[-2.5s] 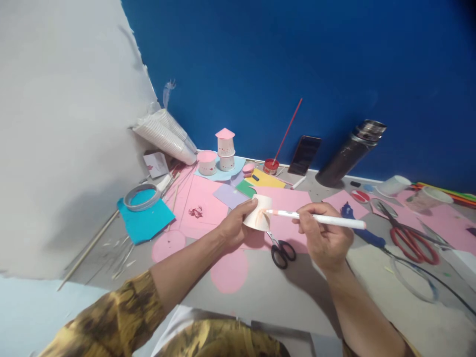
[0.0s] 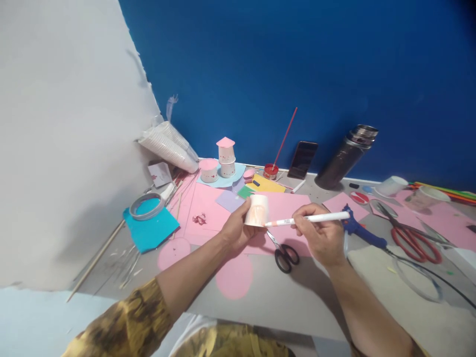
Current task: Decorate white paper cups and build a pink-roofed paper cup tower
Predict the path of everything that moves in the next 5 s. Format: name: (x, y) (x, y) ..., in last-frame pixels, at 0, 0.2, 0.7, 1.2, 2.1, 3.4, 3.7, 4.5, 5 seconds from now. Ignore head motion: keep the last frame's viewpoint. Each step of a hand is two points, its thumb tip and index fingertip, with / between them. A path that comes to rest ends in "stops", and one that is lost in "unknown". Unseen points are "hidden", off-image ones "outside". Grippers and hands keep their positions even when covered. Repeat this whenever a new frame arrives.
white marker with peach tip: (308, 219) (307, 219) (305, 218) (303, 220) (310, 215) (315, 216) stops
right hand: (296, 215)/(296, 222) (294, 215)/(294, 221) (294, 216)/(293, 221) (289, 217)/(291, 224) (296, 211)/(297, 214) (302, 211)/(301, 216) (303, 210)/(303, 214) (299, 212)/(299, 214) (298, 213)/(299, 215)

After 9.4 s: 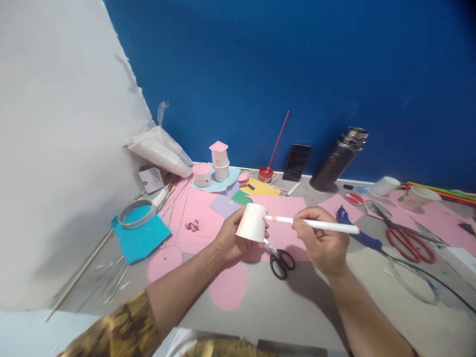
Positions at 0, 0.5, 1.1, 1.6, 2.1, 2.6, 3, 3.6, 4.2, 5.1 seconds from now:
white paper cup with peach drawings: (252, 223) (252, 223) (252, 223) (252, 223) (253, 224) (254, 226) (253, 224) (253, 225) (253, 224) (264, 220)
white marker with peach tip: (312, 223) (310, 226) (304, 229) (312, 225) (312, 227) (308, 227) (312, 225) (314, 224) (310, 227) (322, 217)
left hand: (248, 206)/(266, 213) (248, 206)/(264, 213) (250, 209)/(263, 212) (247, 206)/(263, 211) (248, 207)/(264, 212) (249, 208)/(264, 213) (247, 207)/(263, 212) (248, 207)/(265, 212) (248, 207)/(264, 212) (260, 227)/(270, 212)
right hand: (294, 219)/(295, 223) (294, 222)/(294, 228) (287, 225)/(288, 230) (296, 220)/(296, 225) (295, 222)/(295, 225) (290, 222)/(290, 225) (295, 219)/(295, 224) (296, 218)/(296, 223) (293, 222)/(293, 228) (307, 210)/(306, 214)

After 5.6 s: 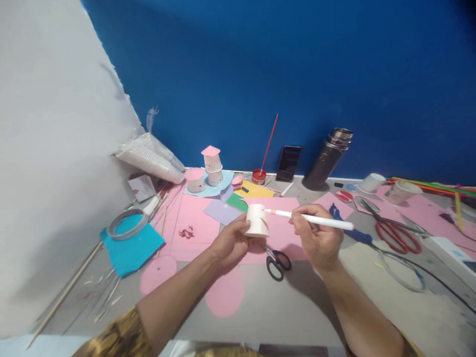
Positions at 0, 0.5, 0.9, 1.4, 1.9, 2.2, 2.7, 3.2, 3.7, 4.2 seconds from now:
white paper cup with peach drawings: (257, 221) (257, 221) (258, 223) (255, 220) (256, 222) (258, 222) (257, 222) (257, 222) (257, 221) (245, 214)
white marker with peach tip: (309, 218) (297, 225) (298, 226) (308, 214) (307, 209) (301, 214) (302, 213) (313, 202) (315, 201) (321, 211)
left hand: (254, 224)/(261, 215) (260, 231)/(260, 217) (261, 233)/(261, 216) (260, 230)/(257, 213) (248, 227)/(246, 206) (255, 221)/(255, 216) (242, 214)/(241, 223) (280, 272)/(259, 279) (262, 234)/(250, 205) (237, 210)/(253, 207)
right hand: (294, 214)/(293, 217) (283, 219)/(283, 224) (283, 218)/(282, 223) (297, 210)/(296, 214) (299, 205)/(299, 209) (288, 211)/(289, 215) (291, 209)/(292, 213) (305, 196)/(307, 203) (307, 195)/(308, 200) (307, 205)/(306, 208)

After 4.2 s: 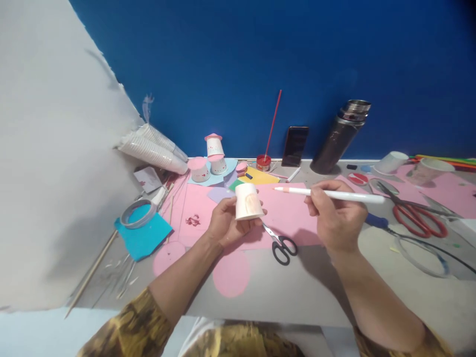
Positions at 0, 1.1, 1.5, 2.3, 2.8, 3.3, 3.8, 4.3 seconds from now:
white paper cup with peach drawings: (248, 201) (257, 210) stops
white marker with peach tip: (329, 194) (309, 213) (307, 213) (305, 212) (309, 209) stops
left hand: (239, 198)/(256, 194) (257, 204)/(264, 204) (260, 206)/(263, 197) (261, 206)/(263, 198) (260, 206)/(263, 197) (259, 205)/(263, 201) (259, 204)/(263, 198) (259, 204)/(266, 201)
right hand: (312, 188)/(311, 192) (286, 208)/(285, 209) (285, 208)/(285, 209) (286, 207)/(286, 211) (289, 205)/(290, 206) (286, 207)/(287, 211) (288, 206)/(288, 210) (288, 205)/(288, 207)

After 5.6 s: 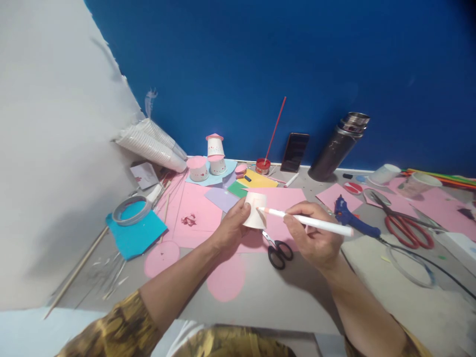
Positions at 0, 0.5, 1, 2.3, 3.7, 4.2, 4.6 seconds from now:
white paper cup with peach drawings: (254, 210) (255, 211) (255, 210) (256, 213) (251, 206) (245, 205) (243, 202)
white marker with peach tip: (306, 220) (302, 221) (311, 216) (315, 216) (322, 209) (316, 204) (298, 203)
left hand: (252, 202)/(260, 206) (254, 204)/(260, 208) (250, 202)/(260, 202) (256, 204)/(262, 201) (246, 199)/(257, 200) (236, 205)/(255, 193) (235, 196)/(252, 197)
right hand: (287, 215)/(287, 218) (284, 216)/(283, 219) (292, 211)/(293, 214) (296, 211)/(296, 213) (303, 204)/(302, 198) (300, 197)/(298, 196) (288, 200)/(284, 198)

